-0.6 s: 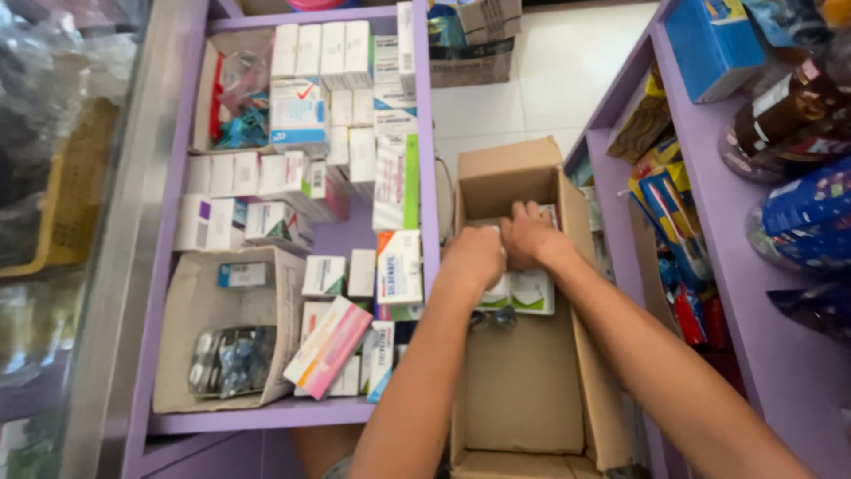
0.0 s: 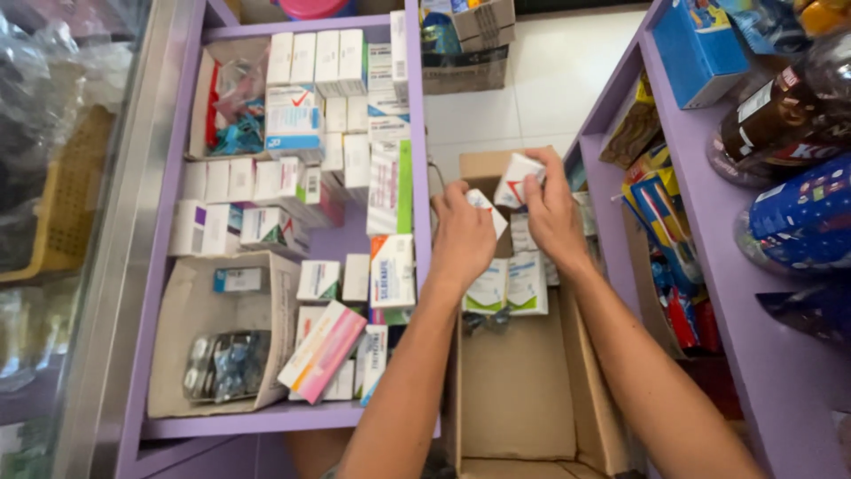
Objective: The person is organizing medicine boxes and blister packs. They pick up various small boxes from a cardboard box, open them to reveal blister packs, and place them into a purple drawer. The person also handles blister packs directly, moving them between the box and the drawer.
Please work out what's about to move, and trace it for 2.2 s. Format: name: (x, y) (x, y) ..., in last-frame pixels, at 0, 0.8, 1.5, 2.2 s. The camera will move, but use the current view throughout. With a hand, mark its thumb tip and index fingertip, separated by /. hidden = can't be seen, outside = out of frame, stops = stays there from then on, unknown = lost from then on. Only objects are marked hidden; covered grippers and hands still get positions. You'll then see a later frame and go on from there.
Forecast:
small white medicine box with red check mark: (485, 213) (488, 189) (480, 190) (488, 177)
small white medicine box with red check mark: (517, 181) (507, 188) (503, 191) (514, 181)
left hand: (479, 207)/(462, 186) (503, 196)/(477, 172) (496, 198)/(468, 162) (488, 197)/(474, 160)
right hand: (527, 178)/(532, 155) (520, 186)/(514, 171) (493, 219)/(503, 172) (497, 208)/(518, 165)

